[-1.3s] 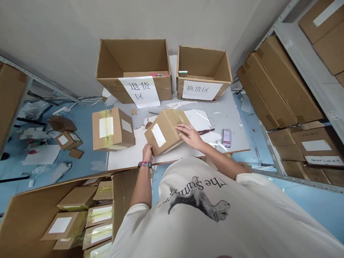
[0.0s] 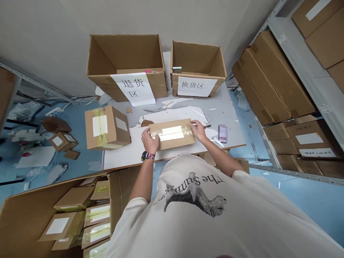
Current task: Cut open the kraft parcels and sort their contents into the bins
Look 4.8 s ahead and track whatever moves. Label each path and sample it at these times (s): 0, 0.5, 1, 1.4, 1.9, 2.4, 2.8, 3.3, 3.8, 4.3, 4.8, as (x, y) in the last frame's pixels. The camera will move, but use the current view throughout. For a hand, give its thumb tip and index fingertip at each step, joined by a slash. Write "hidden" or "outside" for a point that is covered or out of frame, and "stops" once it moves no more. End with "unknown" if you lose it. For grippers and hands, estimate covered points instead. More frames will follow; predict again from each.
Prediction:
long taped kraft parcel: (171, 134) (170, 134) (170, 134) (170, 134) (173, 135) (175, 134) (180, 132) (179, 127) stops
red and black utility knife: (205, 127) (205, 127) (205, 127) (201, 126) (204, 127) (208, 120) (212, 111) (199, 111) (176, 123) (167, 126) (165, 125)
left hand: (157, 135)/(150, 128) (202, 142)/(207, 138) (199, 144)/(208, 138) (187, 134)/(194, 132) (156, 136)/(153, 127) (161, 136)/(154, 127) (169, 138)/(160, 125) (167, 136)/(159, 122) (166, 135)/(153, 123) (167, 135)/(157, 122) (167, 134)/(157, 122)
right hand: (191, 125)/(190, 123) (185, 123)/(183, 119) (194, 113)/(192, 112) (195, 121)/(195, 120) (197, 135)/(197, 134) unknown

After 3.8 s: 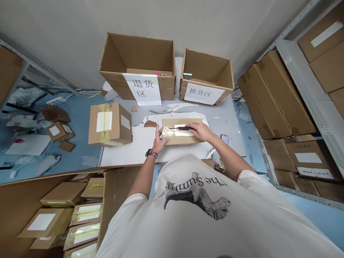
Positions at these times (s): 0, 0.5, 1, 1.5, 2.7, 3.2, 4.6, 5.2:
red and black utility knife: (184, 128) (171, 132) (170, 130) (171, 130) (171, 126) (179, 125) (223, 123) (224, 126)
right hand: (191, 130)/(184, 126) (183, 128)/(175, 125) (184, 128)/(173, 125) (186, 127)/(175, 124) (185, 127)/(175, 125) (192, 128)/(182, 126) (225, 133)/(213, 129) (225, 135)/(214, 131)

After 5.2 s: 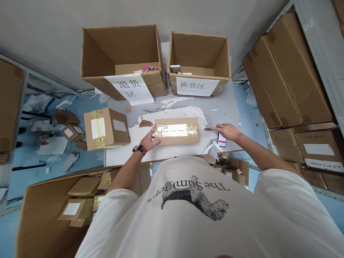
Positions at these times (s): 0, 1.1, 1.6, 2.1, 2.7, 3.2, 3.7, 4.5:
long taped kraft parcel: (177, 131) (178, 131) (172, 129) (171, 129) stops
red and black utility knife: (212, 129) (213, 134) (203, 130) (202, 130) (204, 129) (191, 117) (190, 116) (201, 126)
left hand: (161, 140)/(154, 124) (161, 139)/(156, 124) (166, 136)/(163, 123) (167, 136)/(162, 123) (167, 137)/(162, 124) (183, 138)/(185, 129) (187, 136)/(188, 129) (189, 138)/(188, 132)
right hand: (221, 131)/(209, 128) (217, 140)/(213, 132) (207, 133)/(203, 129) (203, 131)/(202, 130) (207, 130)/(206, 130) (189, 126)/(192, 119) (187, 126)/(190, 120) (205, 128)/(200, 129)

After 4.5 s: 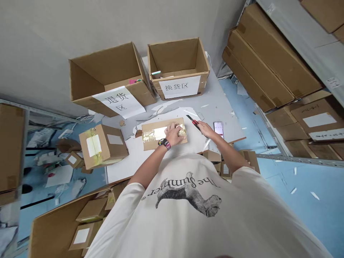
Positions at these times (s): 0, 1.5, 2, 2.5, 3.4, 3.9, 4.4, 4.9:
red and black utility knife: (194, 123) (195, 134) (195, 130) (190, 126) (193, 127) (192, 133) stops
left hand: (185, 138)/(182, 131) (179, 137)/(179, 131) (179, 132)/(179, 122) (178, 131)/(178, 119) (176, 131)/(175, 119) (176, 130)/(175, 119) (175, 128)/(175, 119) (175, 127)/(174, 119)
right hand: (198, 124)/(194, 126) (199, 135)/(195, 134) (197, 133)/(195, 129) (186, 133)/(188, 125) (193, 131)/(190, 124) (196, 136)/(191, 130) (194, 136)/(190, 129) (193, 136)/(191, 129)

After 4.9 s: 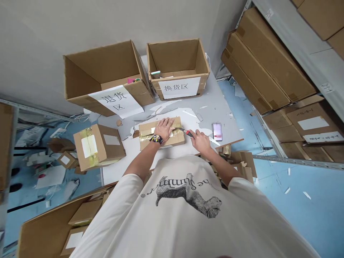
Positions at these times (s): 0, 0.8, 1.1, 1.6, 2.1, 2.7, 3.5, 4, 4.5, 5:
long taped kraft parcel: (162, 133) (162, 135) (159, 135) (162, 136) (172, 133) stops
red and black utility knife: (189, 133) (192, 125) (175, 129) (136, 137) (152, 141) (150, 143) (150, 143) (147, 144) (147, 144) (149, 143)
left hand: (174, 128)/(173, 120) (175, 132)/(174, 122) (173, 134)/(174, 127) (134, 137)/(137, 137) (150, 138)/(151, 144) (147, 137)/(151, 142) (149, 140)/(150, 143) (146, 146)/(149, 147) (144, 145)/(147, 147) (147, 144)/(148, 145)
right hand: (192, 137)/(189, 130) (191, 128)/(190, 122) (174, 128)/(175, 122) (170, 138)/(168, 131) (176, 136)/(177, 129) (168, 138)/(170, 131) (158, 144)/(160, 133) (160, 144)/(161, 135) stops

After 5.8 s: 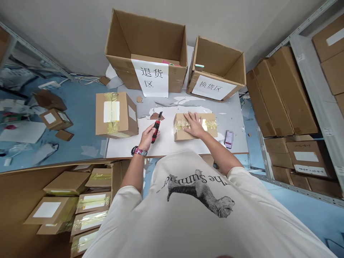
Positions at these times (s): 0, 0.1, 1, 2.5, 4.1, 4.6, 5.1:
long taped kraft parcel: (196, 126) (196, 125) (196, 125) (194, 127) (192, 117) (188, 123) (189, 124)
red and black utility knife: (156, 128) (158, 126) (167, 131) (162, 121) (167, 117) (166, 119) (165, 120)
left hand: (156, 127)/(156, 123) (159, 128)/(158, 123) (165, 135)/(167, 128) (166, 125)/(163, 122) (174, 120)/(170, 118) unknown
right hand: (183, 128)/(183, 114) (183, 127)/(183, 113) (183, 123)/(182, 114) (179, 123)/(181, 115) (210, 121)/(210, 115) (205, 123)/(203, 122) (205, 128)/(206, 118)

